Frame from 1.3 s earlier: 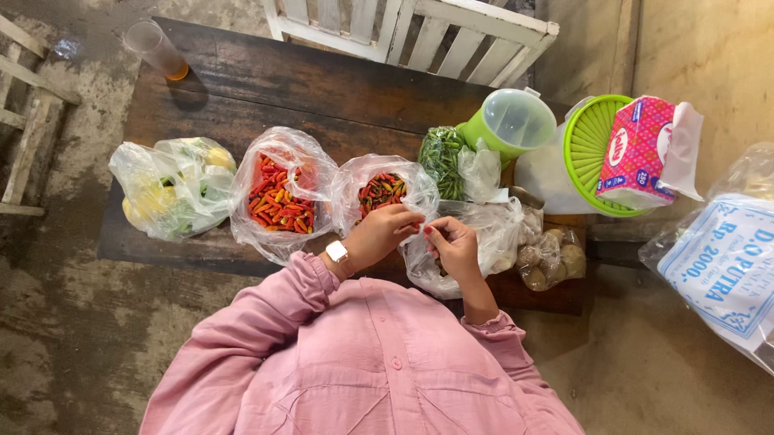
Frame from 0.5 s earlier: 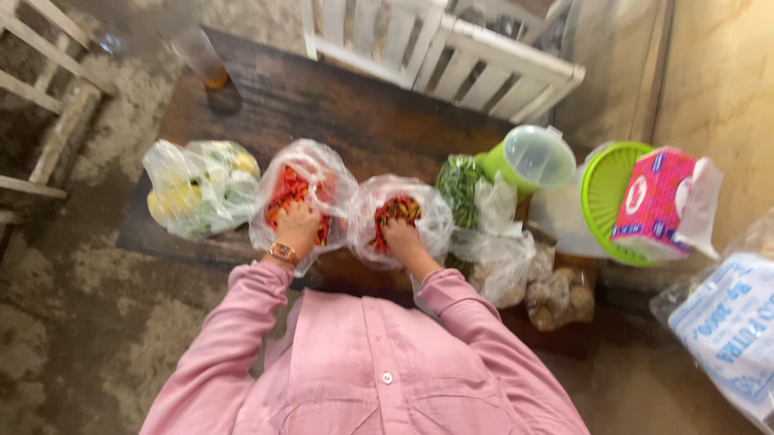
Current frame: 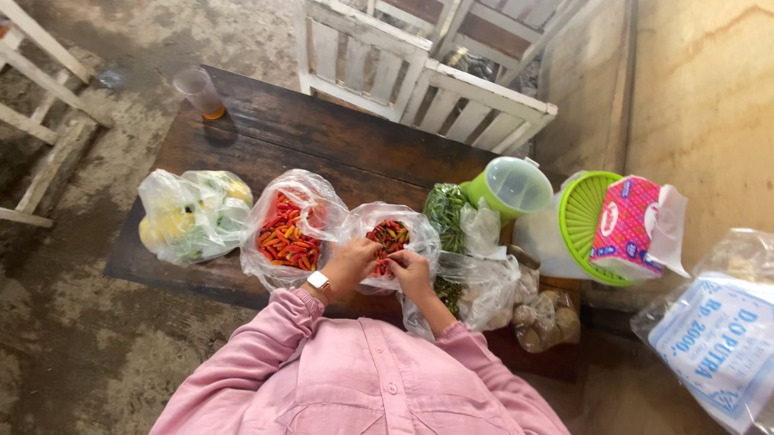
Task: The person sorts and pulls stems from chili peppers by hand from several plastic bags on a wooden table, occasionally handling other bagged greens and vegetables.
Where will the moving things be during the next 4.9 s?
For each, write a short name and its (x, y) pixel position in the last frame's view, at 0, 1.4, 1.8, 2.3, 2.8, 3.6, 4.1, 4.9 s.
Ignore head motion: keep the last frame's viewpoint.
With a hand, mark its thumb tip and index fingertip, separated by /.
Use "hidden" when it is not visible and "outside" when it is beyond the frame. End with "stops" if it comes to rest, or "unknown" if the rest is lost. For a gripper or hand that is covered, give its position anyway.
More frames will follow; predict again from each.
orange chili pepper: hidden hidden hidden (394, 246) (387, 242) (384, 248) (340, 239) hidden
left hand: (376, 263)/(379, 249) (303, 259)/(300, 247) (324, 253)/(323, 242) (389, 251)/(393, 235) (383, 243)/(386, 239) (375, 251)/(382, 244) (336, 241)/(342, 236) (441, 304)/(450, 292)
right hand: (389, 261)/(387, 260) (369, 243)/(369, 230) (371, 237)/(373, 238) (404, 249)/(401, 247) (395, 250)/(395, 245) (395, 247)/(393, 247) (428, 271)/(425, 271) (455, 287)/(454, 285)

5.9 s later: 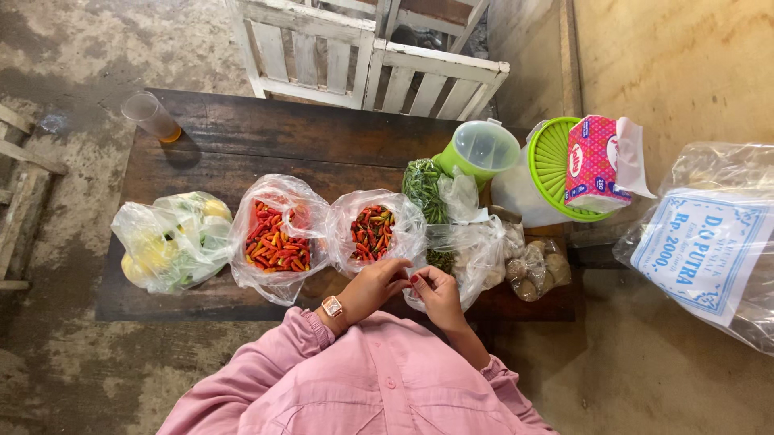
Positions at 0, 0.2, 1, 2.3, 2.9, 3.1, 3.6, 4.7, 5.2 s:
left hand: (407, 284)/(409, 264) (402, 282)/(403, 265) (262, 230)/(260, 229) (347, 191)/(366, 172) (371, 248)/(376, 244) (363, 259)/(371, 258) (259, 231)/(256, 222) (371, 234)/(373, 217) (362, 227)/(369, 214)
right hand: (413, 277)/(410, 282) (412, 271)/(409, 279) (398, 236)/(398, 230) (372, 211)/(373, 211) (381, 242)/(380, 249) (387, 256)/(386, 261) (422, 245)/(422, 235) (378, 229)/(377, 226) (380, 222)/(385, 212)

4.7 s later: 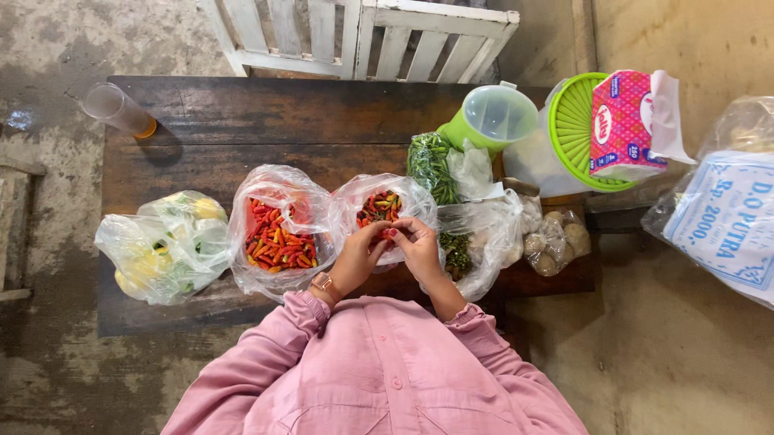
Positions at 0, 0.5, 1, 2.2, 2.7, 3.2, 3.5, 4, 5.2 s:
left hand: (388, 243)/(389, 224) (378, 234)/(384, 220) (376, 230)/(383, 220) (253, 235)/(253, 224) (261, 238)/(259, 223) (327, 231)/(326, 216) (375, 238)/(377, 223) (378, 235)/(379, 229) (380, 235)/(383, 231)
right hand: (394, 231)/(393, 227) (397, 225)/(401, 214) (408, 223)/(405, 210) (420, 246)/(416, 237) (380, 242)/(373, 233) (385, 226)/(382, 223) (391, 229)/(388, 227) (387, 229)/(385, 230) (404, 219)/(402, 219)

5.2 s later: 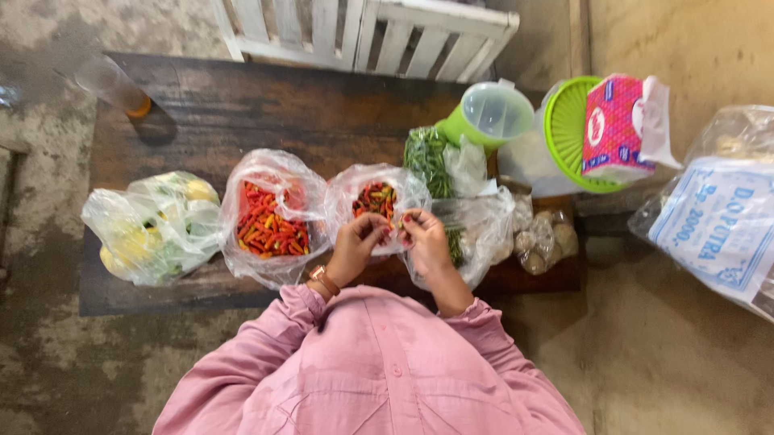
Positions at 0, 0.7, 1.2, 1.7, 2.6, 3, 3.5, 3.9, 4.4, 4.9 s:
red chili pepper: hidden hidden hidden hidden (416, 264) (291, 219) hidden hidden hidden hidden
yellow chili pepper: hidden hidden hidden hidden hidden hidden hidden hidden (405, 218) (421, 220)
left hand: (385, 230)/(388, 227) (268, 227)/(260, 211) (280, 235)/(274, 220) (350, 228)/(352, 213) (415, 267)/(420, 260) (295, 222)/(294, 215) (305, 225)/(300, 213) (372, 223)/(379, 208) (402, 218)/(404, 215) (423, 226)/(424, 220)
right hand: (407, 217)/(405, 217) (453, 243)/(455, 243) (372, 229)/(380, 225) (370, 223)/(375, 222) (457, 258)/(455, 255) (394, 221)/(386, 211) (376, 208)/(371, 204) (387, 225)/(383, 222) (413, 227)/(413, 220) (429, 232)/(426, 231)

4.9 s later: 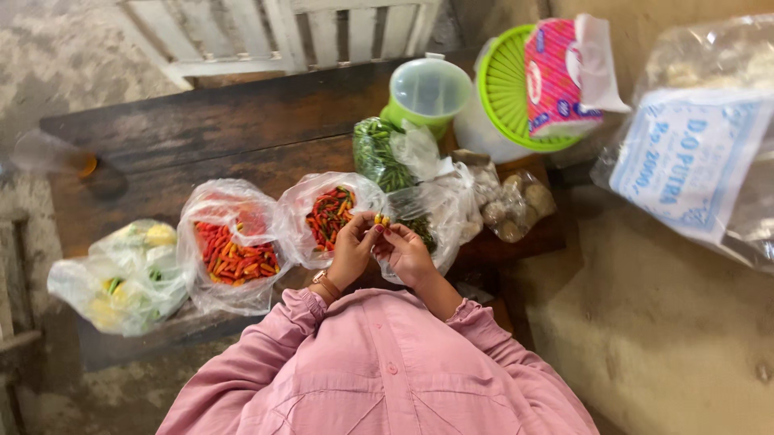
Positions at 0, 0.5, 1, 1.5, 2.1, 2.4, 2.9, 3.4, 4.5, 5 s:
yellow chili pepper: (379, 220) (406, 242) (405, 244) (404, 239) (401, 259) (390, 260) (233, 239) hidden hidden hidden
left hand: (379, 227)/(381, 219) (405, 250)/(407, 243) (404, 251)/(407, 246) (404, 246)/(404, 240) (399, 264)/(396, 261) (388, 261)/(387, 258) (239, 246)/(232, 237) (233, 259)/(226, 248) (325, 217)/(330, 207) (330, 214)/(329, 208)
right hand: (391, 230)/(387, 229) (416, 244)/(415, 244) (417, 242)/(412, 246) (427, 236)/(429, 232) (405, 261)/(406, 259) (413, 249)/(412, 247) (361, 227)/(357, 218) (334, 216)/(328, 212) (341, 211)/(338, 208) (345, 210)/(344, 208)

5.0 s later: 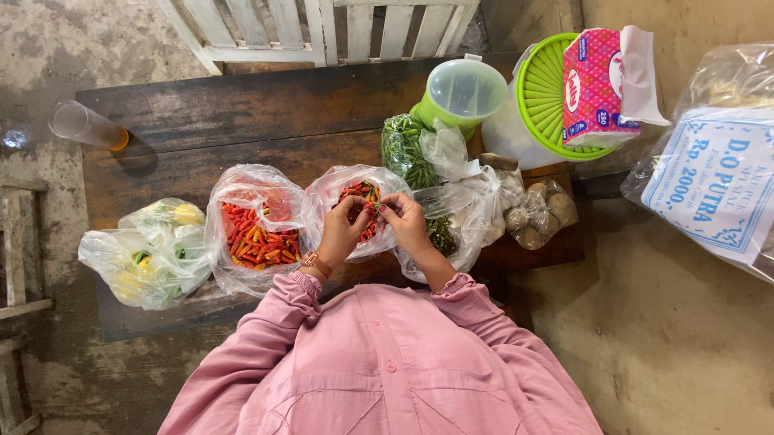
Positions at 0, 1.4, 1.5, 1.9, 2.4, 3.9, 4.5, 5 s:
right hand: (381, 207)/(380, 205) (389, 200)/(382, 204) (391, 200)/(383, 204) (384, 202)/(378, 198) (388, 200)/(381, 200) (382, 203)/(380, 199) (386, 205)/(385, 201) (414, 217)/(412, 213)

